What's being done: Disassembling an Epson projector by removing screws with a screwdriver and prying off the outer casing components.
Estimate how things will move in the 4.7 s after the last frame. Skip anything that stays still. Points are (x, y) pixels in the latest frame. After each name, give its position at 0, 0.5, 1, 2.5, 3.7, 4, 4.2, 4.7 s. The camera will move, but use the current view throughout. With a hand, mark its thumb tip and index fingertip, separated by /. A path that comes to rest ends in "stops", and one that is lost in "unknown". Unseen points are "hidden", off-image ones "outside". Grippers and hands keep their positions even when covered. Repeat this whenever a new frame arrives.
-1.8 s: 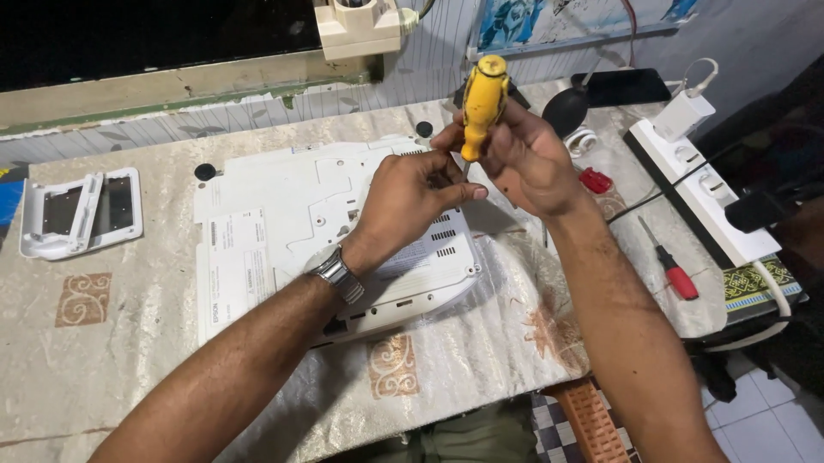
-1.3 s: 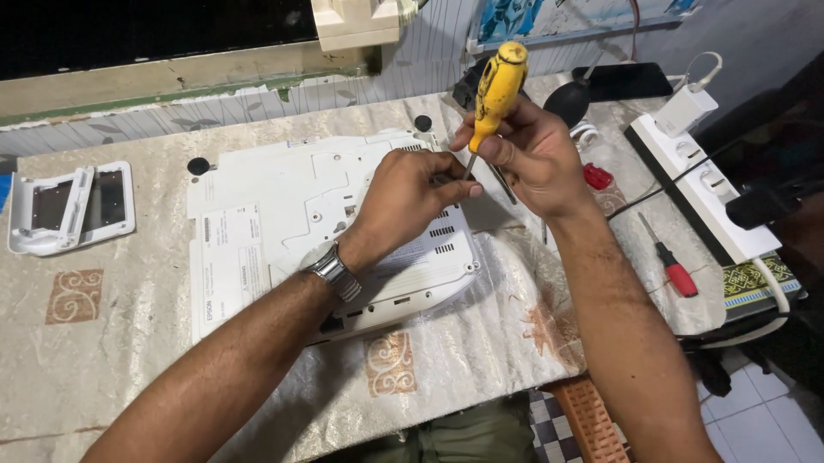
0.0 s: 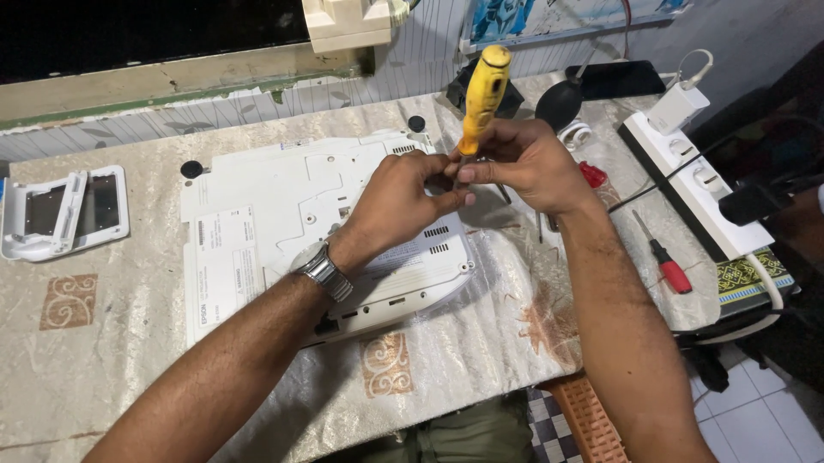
yellow-handled screwdriver: (478, 116) (480, 121) (509, 89) (686, 33) (426, 29) (194, 46) (136, 58) (126, 79)
left hand: (468, 199)/(456, 192) (468, 198)/(455, 194) (458, 189)/(464, 182) (501, 150)/(511, 151) (154, 147)/(166, 136) (165, 175)/(177, 159) (165, 178)/(178, 164) (177, 175)/(182, 158)
right hand: (456, 181)/(458, 160) (457, 181)/(455, 153) (476, 152)/(475, 122) (620, 59)/(642, 30) (390, 62)/(397, 17) (182, 81)/(176, 40) (132, 107)/(131, 65) (126, 128)/(114, 68)

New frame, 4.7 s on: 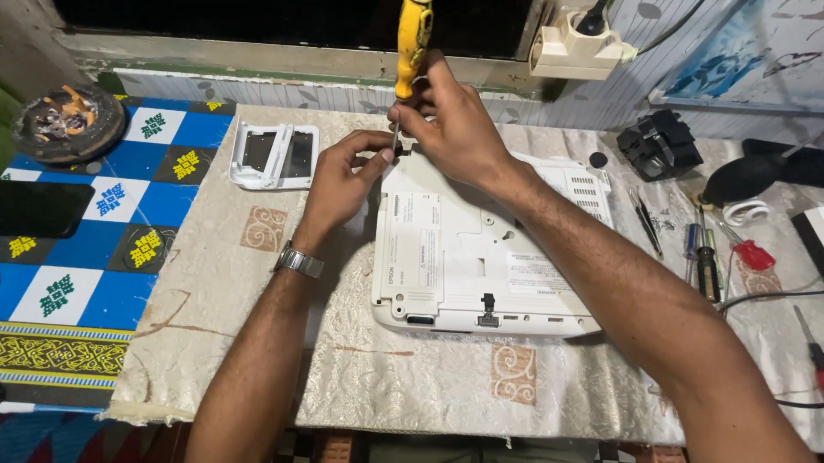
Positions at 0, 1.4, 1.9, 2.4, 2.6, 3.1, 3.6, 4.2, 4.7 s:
yellow-handled screwdriver: (407, 71) (392, 72) (393, 72) (396, 76) (394, 81) (386, 78) (397, 76) (383, 79) (407, 53)
left hand: (392, 153)/(396, 140) (398, 138)/(400, 132) (414, 137)/(386, 150) (395, 140)/(396, 128) (400, 141)/(387, 143) (396, 145)/(386, 144) (392, 149)/(389, 139) (400, 153)/(382, 149) (374, 151)/(389, 140)
right hand: (390, 109)/(401, 59) (377, 65)/(380, 8) (375, 58)/(379, 23) (370, 111)/(375, 84) (371, 130)/(382, 117) (372, 134)/(380, 121) (381, 133)/(385, 120) (375, 135)/(382, 122) (398, 99)/(391, 72)

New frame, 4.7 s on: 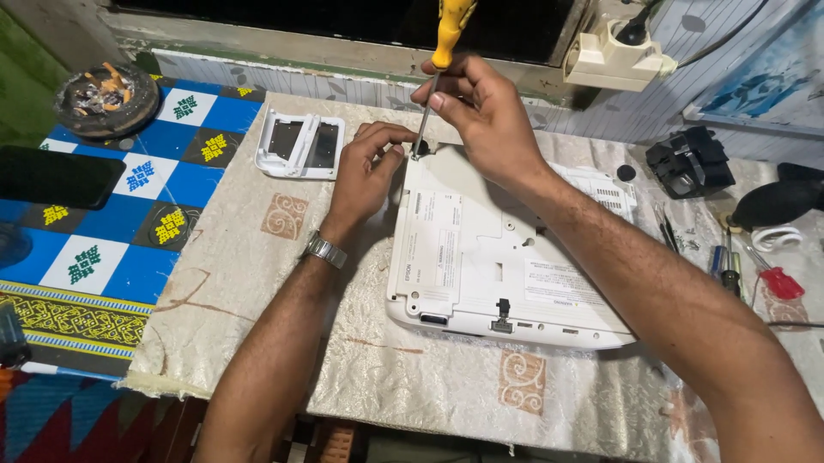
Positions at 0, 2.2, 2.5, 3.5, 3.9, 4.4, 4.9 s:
yellow-handled screwdriver: (444, 51) hidden (796, 128) (708, 83) (724, 77) (729, 85) (713, 84)
left hand: (400, 147)/(416, 137) (695, 224)/(695, 227) (650, 154)/(662, 152) (620, 159)/(615, 165) (612, 158)/(612, 171) (628, 162)/(615, 166) (631, 150)/(633, 154)

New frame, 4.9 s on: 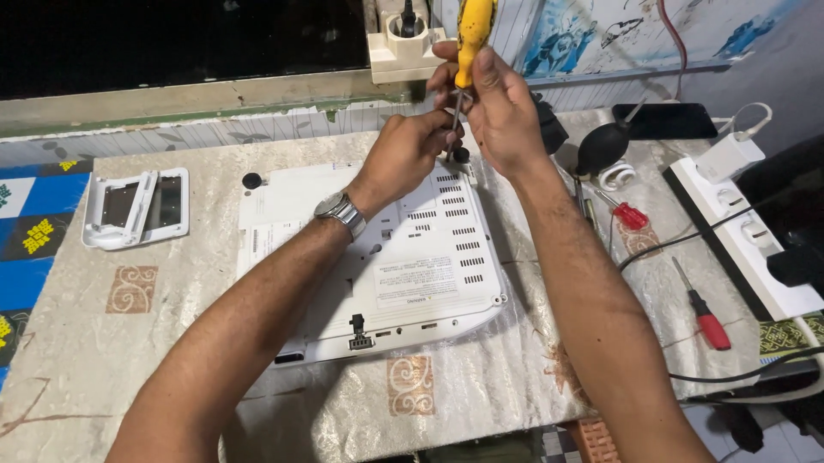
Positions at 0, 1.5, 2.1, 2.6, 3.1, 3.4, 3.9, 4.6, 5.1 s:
yellow-handled screwdriver: (467, 62) (456, 57) (474, 53) (517, 14) (699, 42) (729, 68) (511, 28) (341, 61) (343, 55)
left hand: (449, 134)/(455, 137) (455, 137)/(448, 134) (455, 138)/(452, 139) (452, 135)/(455, 126) (534, 181)/(545, 172) (544, 180)/(545, 185) (408, 144)/(429, 124) (337, 150)/(348, 152) (345, 150)/(350, 151)
right hand: (480, 59)/(442, 46) (438, 113)/(442, 88) (455, 107)/(447, 75) (481, 73)/(479, 27) outside (743, 27)/outside (475, 58)/(499, 9) (331, 99)/(333, 69) (332, 104)/(322, 83)

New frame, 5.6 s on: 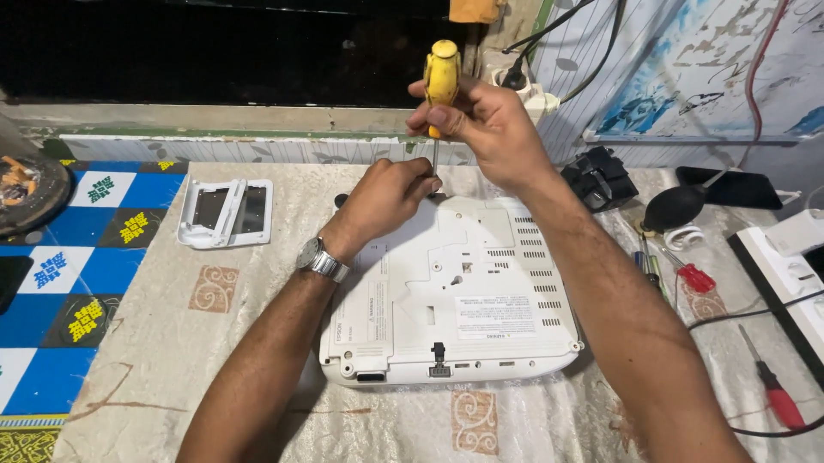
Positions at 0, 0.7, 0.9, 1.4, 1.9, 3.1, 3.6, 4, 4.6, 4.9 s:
yellow-handled screwdriver: (440, 103) (452, 104) (456, 97) (454, 89) (472, 86) outside outside (490, 85) (360, 86) (357, 99)
left hand: (435, 181)/(423, 191) (442, 185)/(440, 183) (441, 184)/(442, 184) (433, 186)/(437, 182) (428, 182)/(437, 181) (605, 237)/(605, 245) (605, 208)/(604, 213) (440, 183)/(438, 171) (361, 179)/(352, 194) (360, 187)/(355, 198)
right hand: (428, 110)/(416, 89) (424, 155)/(426, 118) (427, 150)/(423, 115) (439, 148)/(431, 126) (448, 146)/(439, 112) outside (796, 113)/outside (451, 104)/outside (352, 102)/(364, 8) (347, 115)/(356, 24)

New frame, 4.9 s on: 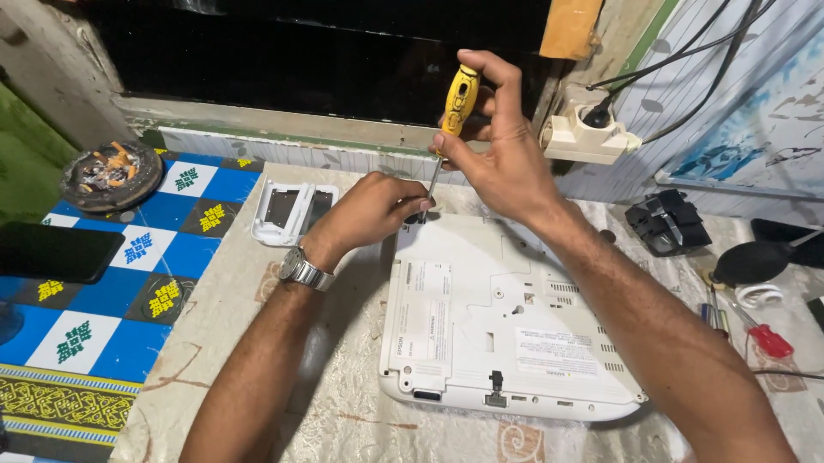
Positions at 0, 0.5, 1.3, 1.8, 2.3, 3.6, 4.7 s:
yellow-handled screwdriver: (452, 123) (446, 127) (448, 128) (428, 125) (433, 117) (473, 96) (403, 162)
left hand: (430, 204)/(422, 213) (421, 205)/(413, 216) (433, 189)/(430, 188) (437, 186)/(433, 191) (440, 192)/(431, 189) (406, 202)/(410, 197) (406, 220)/(400, 222)
right hand: (437, 137)/(466, 55) (419, 127)/(453, 63) (436, 96)/(437, 58) (411, 114)/(430, 41) (434, 128)/(421, 113) (463, 101)/(517, 18) (389, 179)/(389, 121)

